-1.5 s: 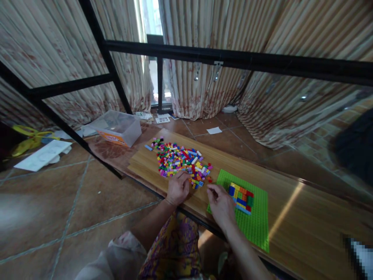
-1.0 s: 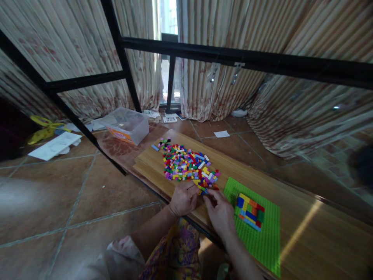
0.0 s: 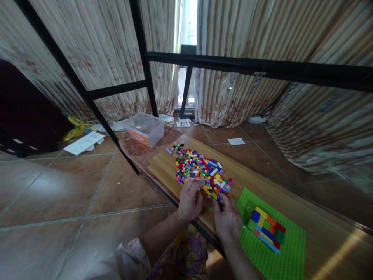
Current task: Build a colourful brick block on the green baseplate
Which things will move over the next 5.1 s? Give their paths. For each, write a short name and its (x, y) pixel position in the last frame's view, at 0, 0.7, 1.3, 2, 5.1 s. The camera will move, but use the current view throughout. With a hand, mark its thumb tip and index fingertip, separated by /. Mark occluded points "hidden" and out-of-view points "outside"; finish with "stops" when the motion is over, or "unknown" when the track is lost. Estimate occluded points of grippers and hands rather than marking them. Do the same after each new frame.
small lilac brick: hidden hidden (208, 205) (275, 231) (261, 223)
left hand: (197, 193)/(203, 188) (182, 183)/(184, 180) (212, 203)/(209, 207) (245, 225)/(246, 221) (216, 175)/(219, 171)
right hand: (214, 199)/(218, 194) (214, 199)/(217, 195) (220, 215)/(217, 204) (273, 234)/(268, 227) unknown

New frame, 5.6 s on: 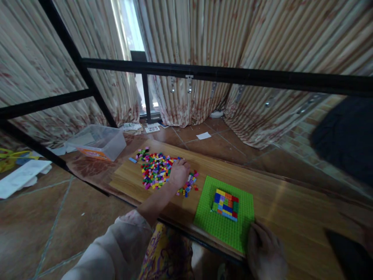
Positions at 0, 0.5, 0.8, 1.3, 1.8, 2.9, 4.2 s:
yellow brick: hidden hidden hidden hidden hidden (196, 220) (230, 199)
left hand: (189, 169)/(190, 170) (192, 199)/(196, 198) (187, 198)/(192, 197) (169, 186)/(172, 176) (175, 186)/(175, 178) (198, 216)/(200, 220) (179, 197)/(183, 189)
right hand: (251, 231)/(250, 225) (250, 231)/(250, 224) (252, 233)/(250, 224) (253, 234)/(250, 225) (252, 232)/(251, 225) (194, 227)/(195, 209) (236, 202)/(231, 200)

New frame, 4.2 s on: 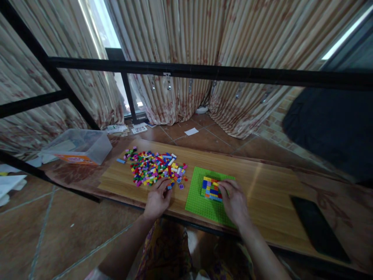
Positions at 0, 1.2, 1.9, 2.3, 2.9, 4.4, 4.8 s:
left hand: (170, 190)/(173, 182) (170, 190)/(172, 183) (171, 190)/(171, 181) (210, 203)/(213, 193) (215, 201)/(216, 187) (182, 199)/(184, 190) (159, 192)/(162, 187)
right hand: (220, 185)/(216, 185) (218, 183)/(216, 185) (220, 188)/(220, 190) (218, 190)/(219, 194) (221, 192)/(220, 191) (238, 186)/(235, 187) (244, 197)/(243, 196)

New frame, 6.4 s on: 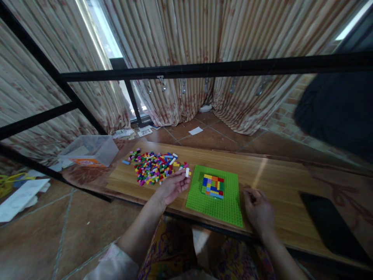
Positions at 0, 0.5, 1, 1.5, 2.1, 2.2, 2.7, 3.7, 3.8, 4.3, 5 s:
white brick: (187, 172) (190, 179) (185, 179) (188, 181) (191, 182) (195, 180) (216, 182) hidden hidden hidden (216, 185)
left hand: (187, 175)/(188, 172) (190, 181)/(191, 180) (186, 179)/(186, 176) (193, 181)/(194, 179) (190, 184)/(195, 183) (194, 183)/(199, 180) (214, 186)/(220, 182) (215, 186)/(216, 173) (215, 186)/(216, 174) (215, 187)/(218, 192) (186, 192)/(190, 186)
right hand: (246, 192)/(244, 192) (229, 192)/(226, 190) (232, 202)/(229, 198) (239, 204)/(235, 201) (242, 207)/(237, 203) (243, 205)/(238, 202) (241, 200)/(237, 198) (238, 201)/(234, 198) stops

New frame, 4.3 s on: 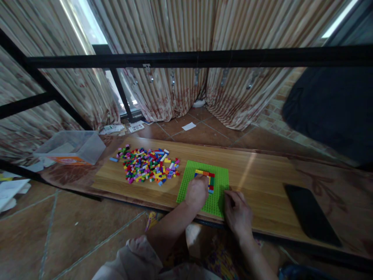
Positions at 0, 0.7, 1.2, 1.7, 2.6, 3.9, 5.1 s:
small light blue brick: (160, 184) (160, 184) (160, 184) (184, 197) (198, 205) hidden hidden
small orange brick: hidden hidden hidden (178, 199) (190, 207) (161, 183) (161, 183)
left hand: (205, 182)/(209, 187) (177, 188)/(181, 182) (157, 187)/(162, 182) (180, 201)/(182, 199) (194, 211)/(194, 208) (161, 185)/(163, 182) (161, 185)/(163, 182)
right hand: (227, 196)/(223, 193) (226, 198)/(225, 194) (226, 198)/(225, 194) (208, 204)/(207, 196) (198, 208)/(197, 203) (206, 178)/(204, 180) (205, 174)/(209, 171)

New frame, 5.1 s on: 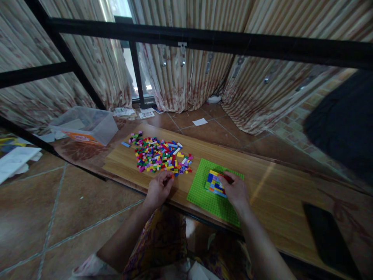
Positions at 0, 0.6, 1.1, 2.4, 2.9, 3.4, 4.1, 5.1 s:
lilac brick: hidden hidden hidden (200, 190) (203, 184) (209, 186) (213, 184) hidden
left hand: (173, 179)/(174, 176) (173, 179)/(173, 176) (171, 180)/(174, 177) (201, 181)/(201, 182) (209, 187)/(207, 183) (210, 190)/(212, 183) (213, 188)/(215, 186) (218, 184)/(220, 180)
right hand: (219, 176)/(222, 173) (219, 175)/(220, 174) (236, 198)/(234, 195) stops

